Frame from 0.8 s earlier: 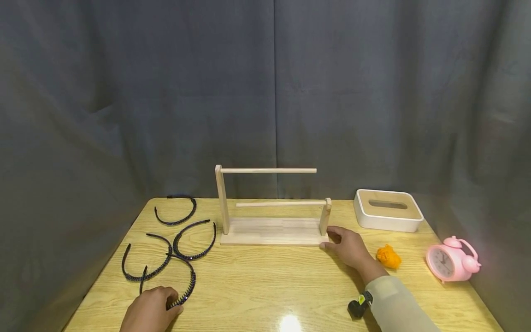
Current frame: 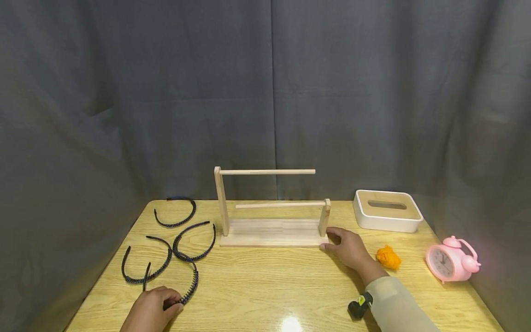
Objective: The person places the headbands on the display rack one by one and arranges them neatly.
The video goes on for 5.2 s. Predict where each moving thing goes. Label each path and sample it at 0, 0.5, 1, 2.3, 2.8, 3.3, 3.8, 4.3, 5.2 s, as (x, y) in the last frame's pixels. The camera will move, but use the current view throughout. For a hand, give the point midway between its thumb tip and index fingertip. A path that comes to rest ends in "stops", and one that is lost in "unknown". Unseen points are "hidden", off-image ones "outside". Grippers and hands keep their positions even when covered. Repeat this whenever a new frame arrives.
black toothed headband: (173, 282) (231, 283) (281, 285) (311, 286) stops
black toothed headband: (147, 262) (147, 262) (147, 262) (147, 262) (147, 262) (147, 262) (147, 262) (145, 263) (176, 257)
left hand: (190, 298) (234, 302) (282, 300) (311, 303) (256, 275) (166, 269) (158, 273) (154, 275) (180, 274)

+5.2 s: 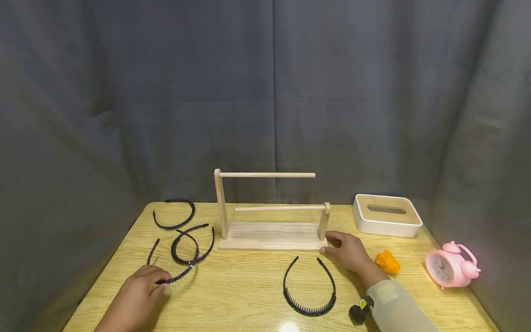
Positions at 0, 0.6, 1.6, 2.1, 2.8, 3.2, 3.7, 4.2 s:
black toothed headband: (174, 260) (246, 287) (264, 288) stops
black toothed headband: (192, 245) (192, 245) (192, 245) (192, 245) (192, 245) (193, 246) (188, 254) (196, 277)
left hand: (178, 277) (238, 301) (256, 302) (255, 300) (194, 257) (193, 257) (191, 269) (198, 294)

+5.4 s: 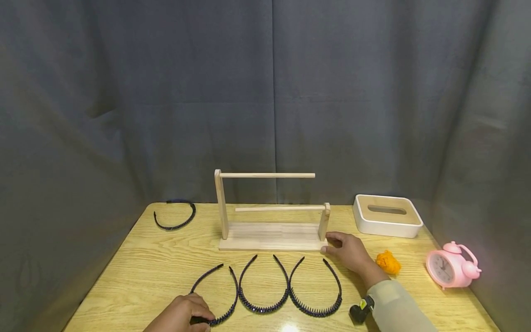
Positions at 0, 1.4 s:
left hand: (218, 315) (226, 236)

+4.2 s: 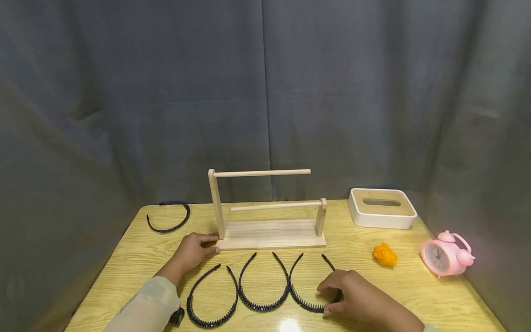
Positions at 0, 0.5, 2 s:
black toothed headband: (314, 287) (316, 287) (325, 189)
right hand: (317, 294) (319, 305) (325, 190)

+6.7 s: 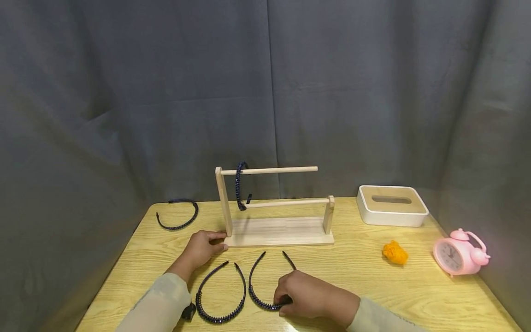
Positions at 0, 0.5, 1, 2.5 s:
black toothed headband: (273, 284) (277, 264) (307, 233) (322, 186)
right hand: (277, 303) (282, 274) (315, 232) (323, 184)

